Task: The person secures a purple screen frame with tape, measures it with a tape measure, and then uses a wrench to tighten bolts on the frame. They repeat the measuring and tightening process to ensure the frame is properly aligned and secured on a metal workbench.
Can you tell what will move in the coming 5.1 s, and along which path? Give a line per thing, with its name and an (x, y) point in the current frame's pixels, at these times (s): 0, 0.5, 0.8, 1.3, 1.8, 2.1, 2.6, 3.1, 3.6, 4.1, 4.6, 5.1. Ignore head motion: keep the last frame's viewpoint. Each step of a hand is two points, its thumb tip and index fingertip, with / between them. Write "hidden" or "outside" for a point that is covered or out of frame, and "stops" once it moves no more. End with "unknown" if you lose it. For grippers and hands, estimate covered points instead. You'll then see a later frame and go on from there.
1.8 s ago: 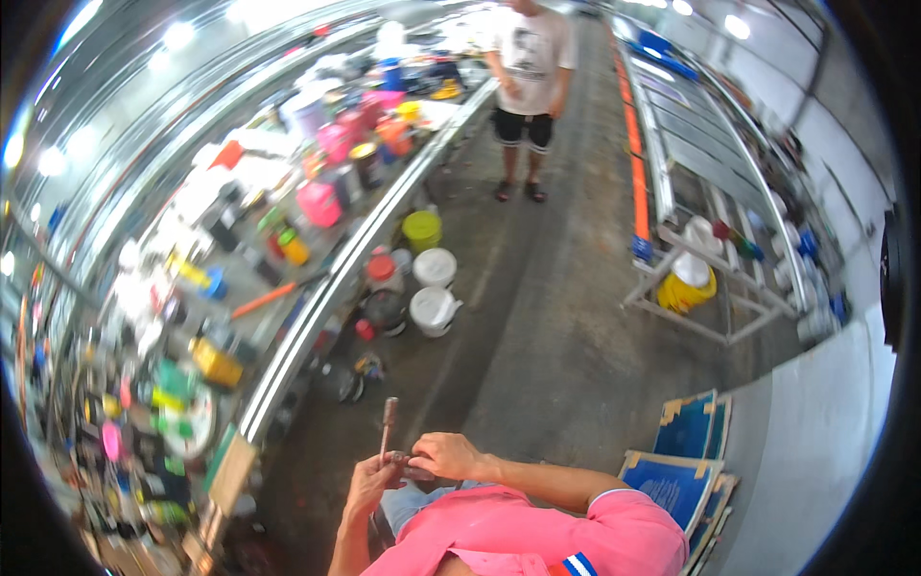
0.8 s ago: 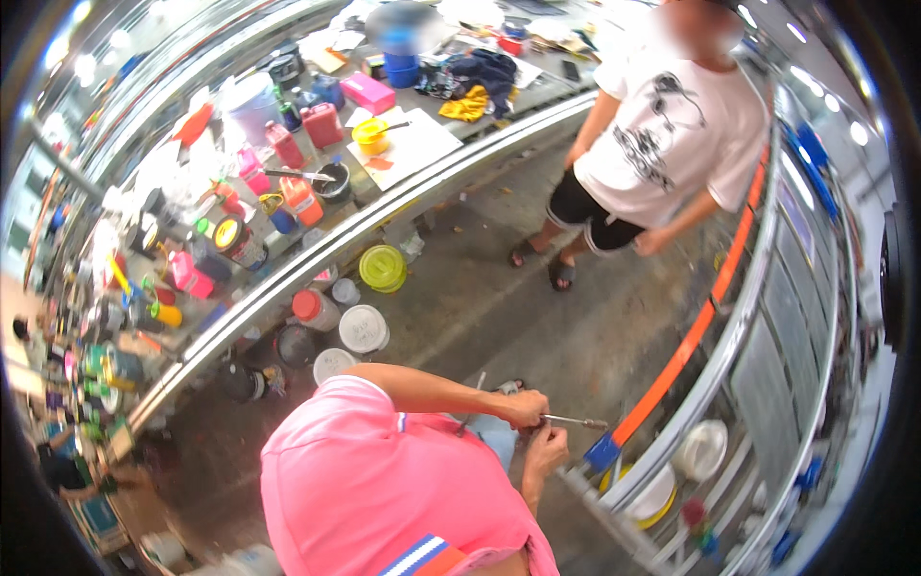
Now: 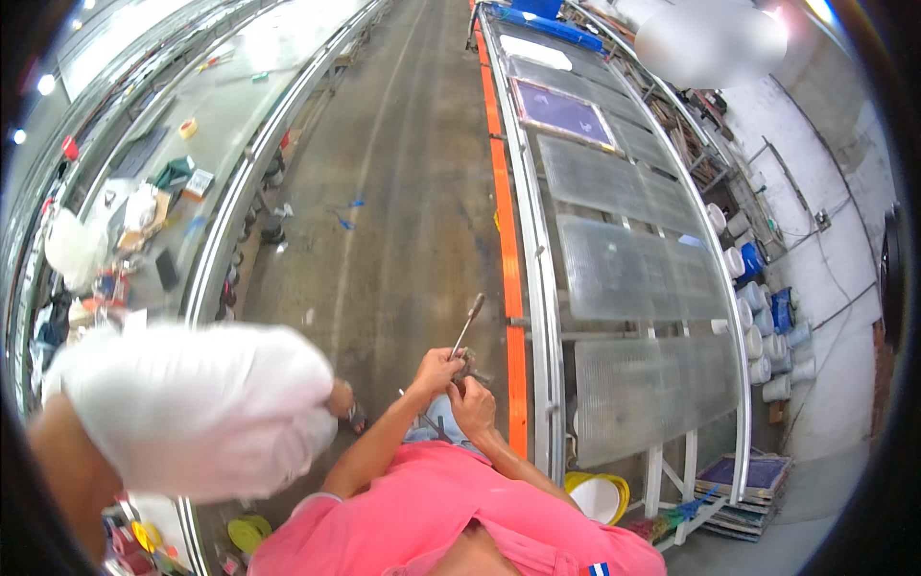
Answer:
metal T-handle socket wrench: (458, 344) (408, 178) (455, 118) (578, 177) stops
small metal clamp bracket: (466, 366) (422, 223) (445, 163) (479, 134) (510, 139) (501, 141) (486, 137) (492, 138) (511, 168) (513, 157) (510, 155) (495, 133)
purple screen printing frame: (564, 115) (564, 115) (564, 115) (564, 115) (564, 115) (564, 115) (561, 100) (554, 104) (557, 96) stops
left hand: (463, 361)/(469, 355) (419, 199)/(420, 195) (444, 126)/(458, 138) (493, 109)/(495, 113) (524, 116)/(525, 121) (521, 96)/(521, 98) (519, 91)/(510, 95) (510, 93)/(500, 95) stops
right hand: (450, 384)/(461, 389) (417, 227)/(419, 238) (452, 148)/(451, 153) (566, 186)/(566, 189) (528, 132)/(525, 136) (506, 118)/(503, 118) (492, 116)/(490, 116) (498, 116)/(499, 119) (522, 143)/(512, 148) (523, 133)/(514, 132) (521, 131)/(512, 128) (511, 112)/(503, 107)

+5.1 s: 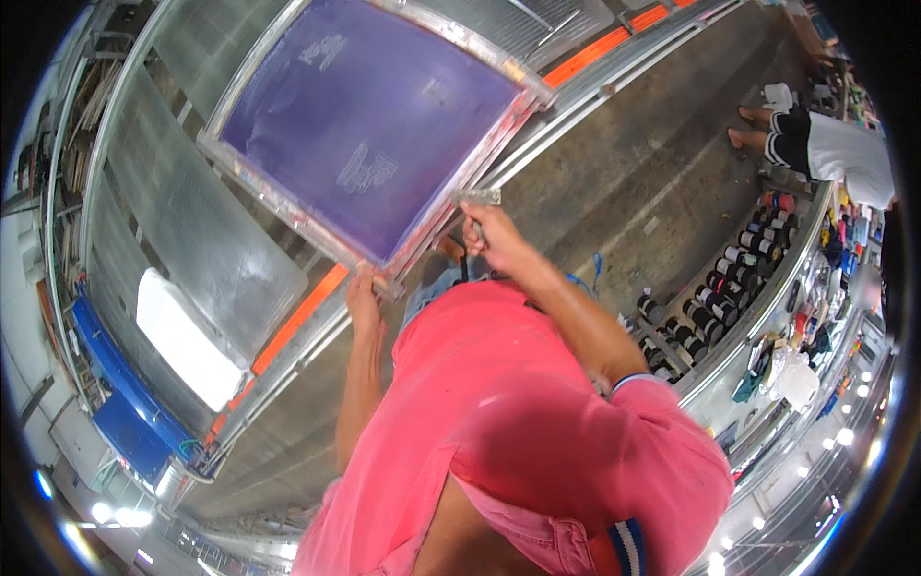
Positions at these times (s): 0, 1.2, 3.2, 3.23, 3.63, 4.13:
small metal clamp bracket: (479, 200) (517, 139) (433, 223) stops
purple screen printing frame: (374, 130) (376, 125) (338, 127) (341, 126) (340, 132) (341, 134)
left hand: (361, 270)/(375, 273) (354, 280)/(367, 284) (321, 248)/(306, 254) (325, 247)/(308, 252) stops
right hand: (470, 197)/(475, 218) (513, 142)/(519, 173) (474, 93)/(486, 70) (477, 94)/(489, 71) (478, 99)/(486, 78) (479, 99)/(489, 79)

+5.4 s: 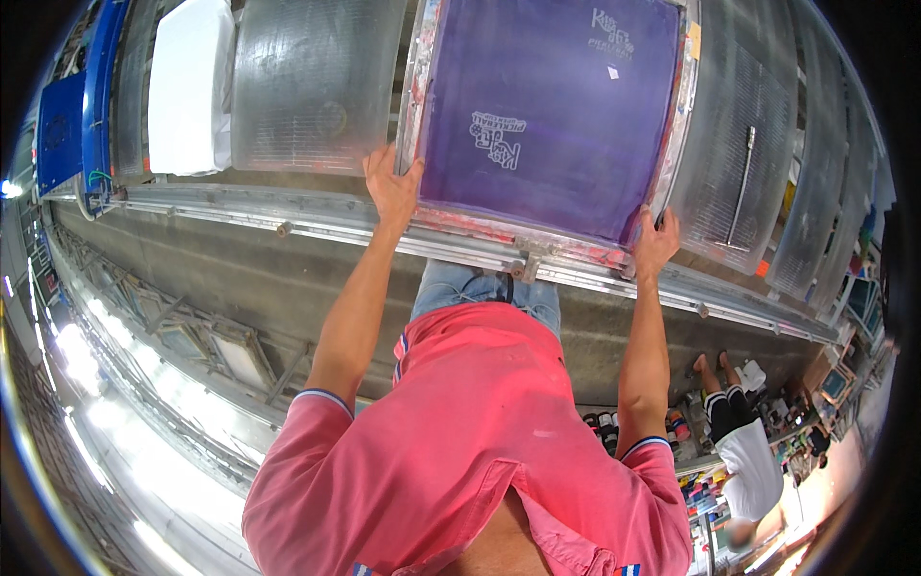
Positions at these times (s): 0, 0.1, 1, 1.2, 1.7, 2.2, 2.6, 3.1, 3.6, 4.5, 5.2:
metal T-handle socket wrench: (741, 189) (741, 189) (741, 189) (736, 178) (744, 194) (619, 345) (584, 343) (582, 307) (580, 334) (581, 306) (569, 316)
left hand: (419, 163)/(400, 145) (419, 163)/(400, 145) (510, 247)/(521, 229) (508, 248)/(518, 229) (534, 279)/(539, 233) (543, 268)/(549, 226) (537, 270)/(548, 222) (532, 266)/(544, 227) (544, 261)/(552, 224) (541, 260)/(548, 226) (526, 255)/(544, 213)
right hand: (646, 208)/(661, 208) (647, 209)/(662, 209) (714, 203)/(731, 203) (731, 208)/(746, 210) (741, 241)/(737, 231) (662, 363)/(658, 348) (615, 348)/(610, 337) (622, 297)/(633, 266) (640, 328)/(622, 309) (631, 293)/(641, 266) (593, 295)/(603, 284)

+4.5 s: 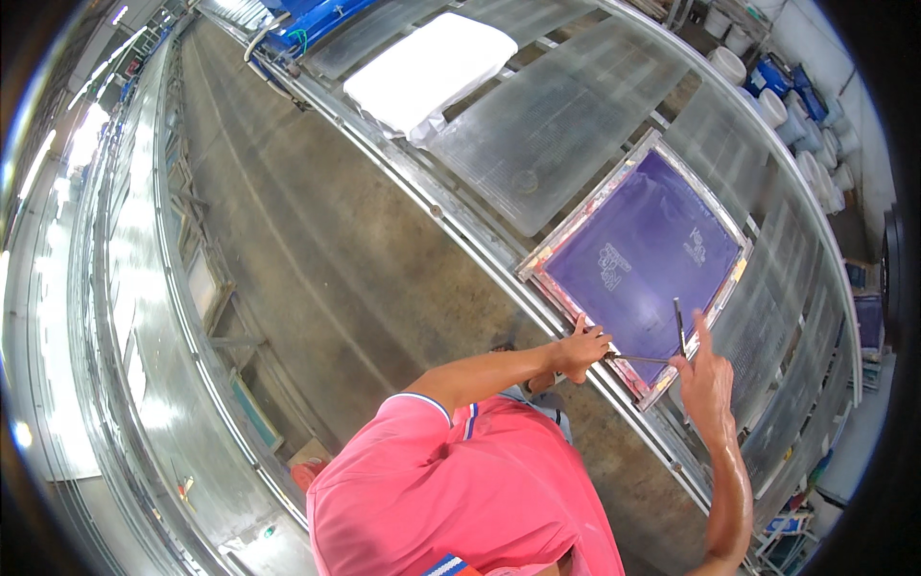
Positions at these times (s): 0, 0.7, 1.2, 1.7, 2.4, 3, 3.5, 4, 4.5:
left hand: (578, 373)/(597, 351) (570, 363)/(600, 339) (570, 353)/(598, 335) (567, 354)/(598, 338) (577, 370)/(597, 351) (580, 370)/(603, 348) (582, 371)/(602, 348) (584, 374)/(605, 346) (578, 368)/(602, 350)
right hand: (680, 360)/(691, 343) (658, 354)/(665, 350) (645, 334)/(646, 320) (646, 350)/(658, 341) (673, 349)/(682, 326) (673, 351)/(687, 347) (681, 354)/(682, 343) (681, 335)/(693, 317) (673, 364)/(679, 365)

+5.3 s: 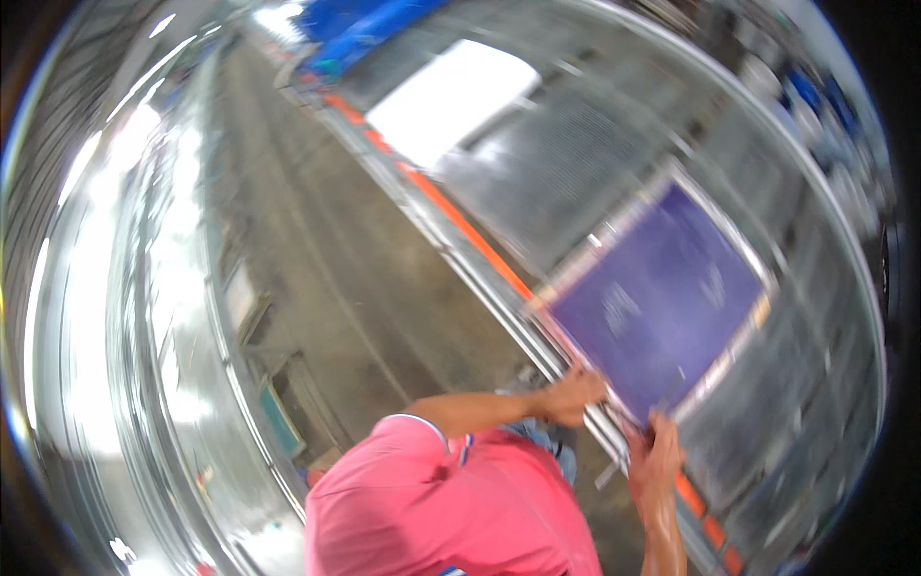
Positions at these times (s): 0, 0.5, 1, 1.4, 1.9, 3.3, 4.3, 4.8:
metal T-handle socket wrench: (625, 418) (652, 430) (624, 419) (625, 418) (624, 428) (617, 413) (600, 405) (594, 391)
left hand: (587, 418)/(600, 397) (601, 432)/(618, 416) (572, 419)/(602, 392) (570, 418)/(601, 391) (570, 417)/(602, 391) (586, 386)/(595, 378) (585, 381)/(597, 373) (582, 389)/(597, 369)
right hand: (632, 434)/(649, 418) (681, 422)/(668, 432) (630, 450)/(643, 429) (638, 424)/(634, 437) (639, 432)/(655, 426) (631, 430)/(639, 434) (625, 423)/(623, 402) (616, 414)/(618, 401)

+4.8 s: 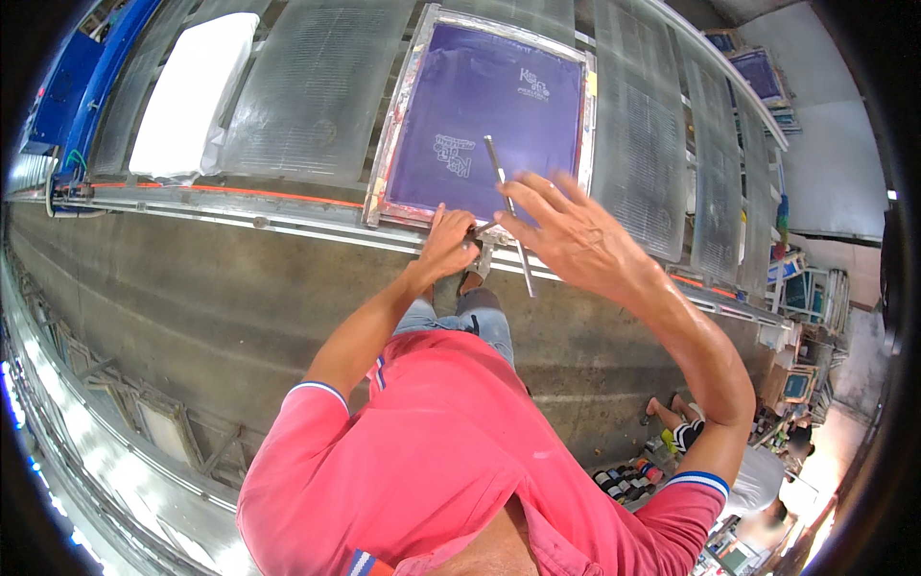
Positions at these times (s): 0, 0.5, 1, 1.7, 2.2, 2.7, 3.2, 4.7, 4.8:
metal T-handle socket wrench: (491, 225) (507, 227) (509, 227) (502, 222) (512, 222) (503, 224) (502, 218) (501, 233) (504, 234)
left hand: (475, 245)/(474, 219) (497, 264)/(473, 210) stops
right hand: (531, 230)/(523, 216) (530, 215)/(531, 191) (528, 217)/(540, 201) (523, 205)/(534, 231) (538, 214)/(547, 196) (522, 209)/(526, 226) (529, 230)/(523, 205) (520, 231)/(522, 224) (520, 228)/(518, 230)

